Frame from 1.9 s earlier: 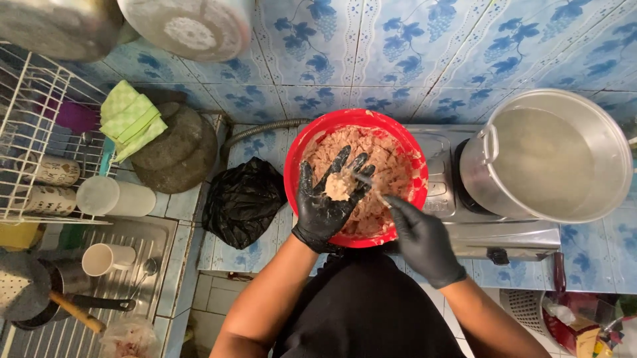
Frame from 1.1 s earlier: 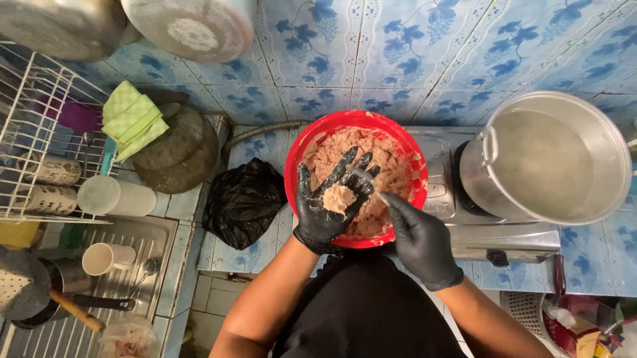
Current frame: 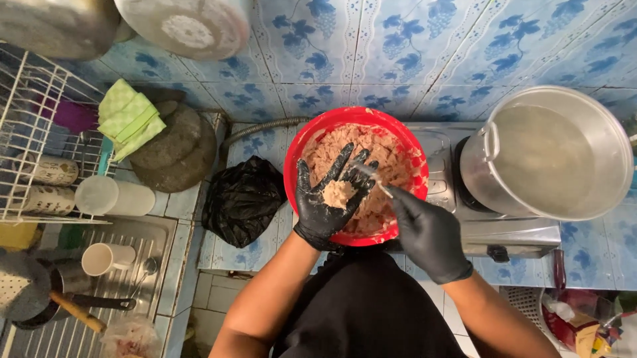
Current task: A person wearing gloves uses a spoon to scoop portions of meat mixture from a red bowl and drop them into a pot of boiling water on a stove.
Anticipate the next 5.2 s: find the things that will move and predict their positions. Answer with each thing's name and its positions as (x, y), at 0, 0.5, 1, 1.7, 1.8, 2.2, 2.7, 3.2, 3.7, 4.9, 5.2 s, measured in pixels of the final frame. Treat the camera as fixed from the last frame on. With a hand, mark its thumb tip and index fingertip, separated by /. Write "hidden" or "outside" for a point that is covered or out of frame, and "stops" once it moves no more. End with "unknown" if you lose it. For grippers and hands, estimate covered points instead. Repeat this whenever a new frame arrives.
metal spoon: (379, 184) (365, 195) (361, 199) (364, 201) (374, 190) (367, 189) (369, 199) (381, 199) (386, 210) (413, 195) (421, 195)
ball of pink meat mixture: (338, 194) (337, 192) (339, 195) (343, 188) (341, 189) (343, 185) (346, 195) (354, 189) (360, 202) (374, 213) (379, 210)
left hand: (309, 187)/(323, 182) (308, 180)/(323, 174) (307, 173)/(325, 166) (307, 165)/(325, 157) (307, 165)/(325, 156) (305, 162)/(326, 153) (322, 156)/(361, 141) (305, 160)/(358, 142) (325, 170)/(372, 153) (351, 172)/(385, 166) (345, 172)/(388, 163)
right hand: (398, 204)/(387, 191) (386, 215)/(373, 199) (375, 217)/(366, 205) (378, 219)/(375, 206) (390, 209)/(384, 197) (379, 213)/(372, 194) (388, 217)/(377, 206) (409, 210)/(393, 206) (405, 222)/(393, 214) (441, 213)/(427, 201) (447, 214)/(434, 200)

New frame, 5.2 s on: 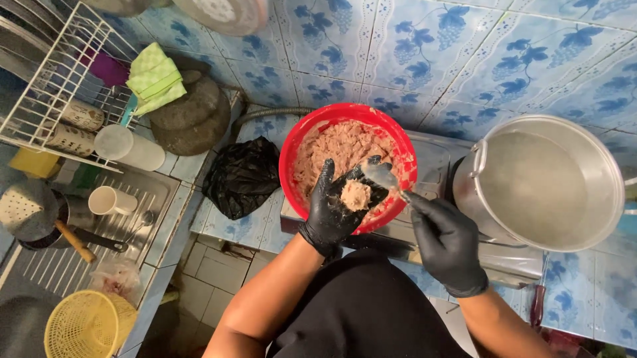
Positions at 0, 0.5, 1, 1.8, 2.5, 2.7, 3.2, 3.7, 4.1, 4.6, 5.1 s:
metal spoon: (396, 188) (385, 203) (381, 208) (388, 199) (391, 189) (375, 194) (384, 200) (388, 207) (390, 209) (382, 206) (374, 201)
left hand: (330, 153)/(373, 153) (349, 171)/(393, 155) (324, 160)/(369, 151) (335, 161)/(363, 161) (311, 152)/(357, 144) (327, 156)/(374, 144) (320, 156)/(375, 142) (332, 155)/(385, 149) (323, 160)/(362, 147) (320, 163)/(363, 165) (321, 159)/(360, 152)
right hand: (417, 210)/(407, 194) (411, 224)/(398, 211) (404, 227)/(391, 215) (409, 213)/(398, 200) (414, 214)/(405, 199) (393, 224)/(386, 199) (407, 227)/(394, 204) (411, 232)/(400, 214) (412, 228)/(403, 214) (405, 224)/(400, 210) (392, 221)/(388, 206)

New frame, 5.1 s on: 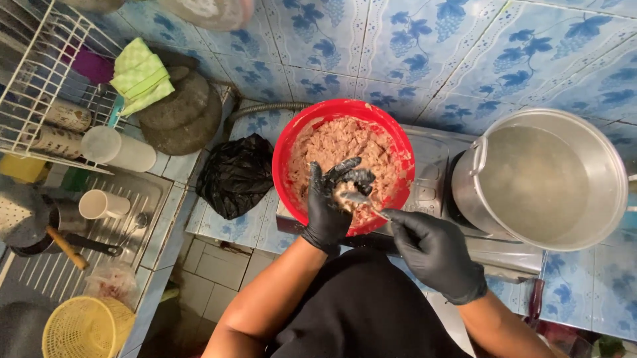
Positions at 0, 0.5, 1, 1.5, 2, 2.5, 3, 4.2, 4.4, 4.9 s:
metal spoon: (371, 206) (369, 209) (382, 212) (395, 213) (389, 222) (383, 213) (391, 216) (393, 206) (389, 215) (384, 232)
ball of pink meat mixture: (346, 194) (353, 210) (365, 216) (367, 218) (366, 216) (371, 193) (356, 210) (363, 200) (366, 202) (368, 211)
left hand: (316, 162)/(357, 153) (323, 159)/(382, 153) (344, 163)/(386, 180) (342, 169)/(394, 181) (330, 170)/(376, 183) (330, 175)/(369, 169) (337, 170)/(385, 171) (321, 166)/(377, 149) (323, 164)/(374, 147) (326, 184)/(362, 156)
right hand: (390, 227)/(385, 211) (391, 238)/(384, 219) (404, 226)/(396, 215) (420, 226)/(414, 216) (408, 225)/(402, 218) (399, 236)/(394, 230) (415, 236)/(413, 225) (413, 239)/(407, 217) (409, 248)/(403, 224) (408, 253)/(396, 244)

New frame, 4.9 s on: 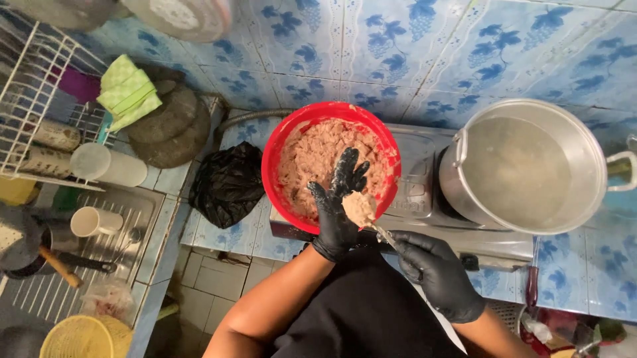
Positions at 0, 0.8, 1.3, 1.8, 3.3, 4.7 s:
metal spoon: (375, 227) (544, 176) (526, 155) (519, 153) (366, 164) (353, 170)
ball of pink meat mixture: (358, 208) (533, 156) (508, 145) (502, 145) hidden hidden
left hand: (314, 183)/(348, 153) (315, 167)/(331, 163) (306, 172)/(318, 167) (300, 172)/(310, 166) (333, 187)/(323, 166) (250, 166)/(287, 154)
right hand: (400, 245)/(388, 238) (551, 199)/(542, 194) (535, 161)/(534, 162) (532, 157)/(537, 162) (372, 181)/(373, 178) (373, 178)/(367, 175)

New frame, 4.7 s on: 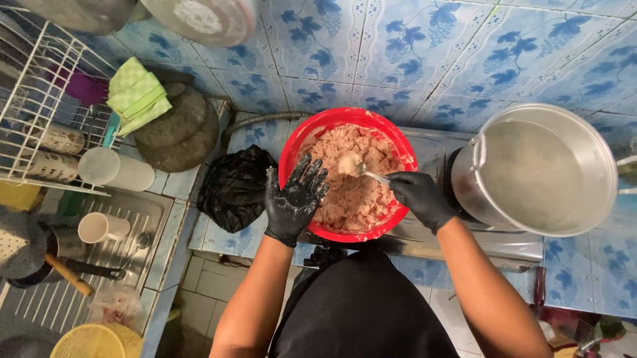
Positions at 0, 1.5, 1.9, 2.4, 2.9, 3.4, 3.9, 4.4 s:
metal spoon: (370, 174) (394, 174) (386, 173) (376, 178) (370, 181) (367, 187) (353, 182) (360, 183)
lump of pink meat mixture: (349, 164) (321, 186) (322, 184) (309, 178) (313, 178) (310, 176) (323, 180) (327, 183)
left hand: (268, 171)/(304, 159) (319, 166)/(335, 173) (314, 166)/(329, 164) (291, 163)/(319, 152) (287, 161)/(322, 150) (277, 161)/(317, 149) (305, 156)/(334, 157) (321, 158)/(338, 164)
right hand: (391, 182)/(384, 180) (402, 185)/(405, 189) (391, 191)/(390, 177) (376, 190)/(378, 190) (374, 192)/(378, 199) (387, 192)/(379, 191) (366, 188)/(362, 182) (370, 182)/(370, 181)

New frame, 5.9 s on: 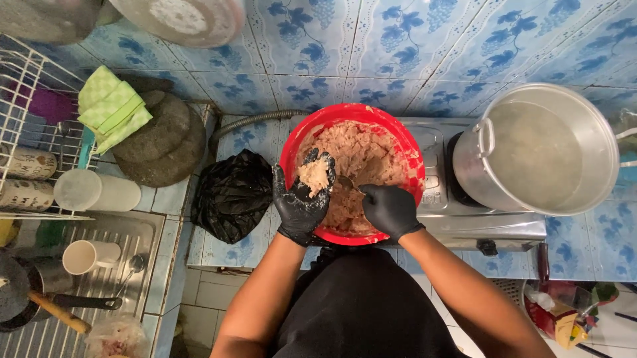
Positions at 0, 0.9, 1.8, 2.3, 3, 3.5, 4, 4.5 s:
metal spoon: (355, 188) (379, 179) (369, 182) (366, 169) (373, 194) (397, 203) (423, 217) (422, 213)
lump of pink meat mixture: (315, 175) (314, 176) (329, 181) (328, 176) (347, 179) (368, 184) (381, 187) (393, 189)
left hand: (287, 162)/(311, 150) (285, 161)/(316, 145) (309, 159)/(326, 159) (310, 158)/(329, 154) (334, 155)/(353, 160) (366, 159)/(381, 164) (364, 155)/(396, 154) (378, 166)/(406, 165)
right hand: (368, 198)/(361, 189) (400, 188)/(392, 186) (389, 185)/(384, 178) (387, 192)/(377, 182) (392, 214)/(385, 203) (418, 225)/(413, 213) (451, 244)/(447, 230) (447, 242)/(443, 223)

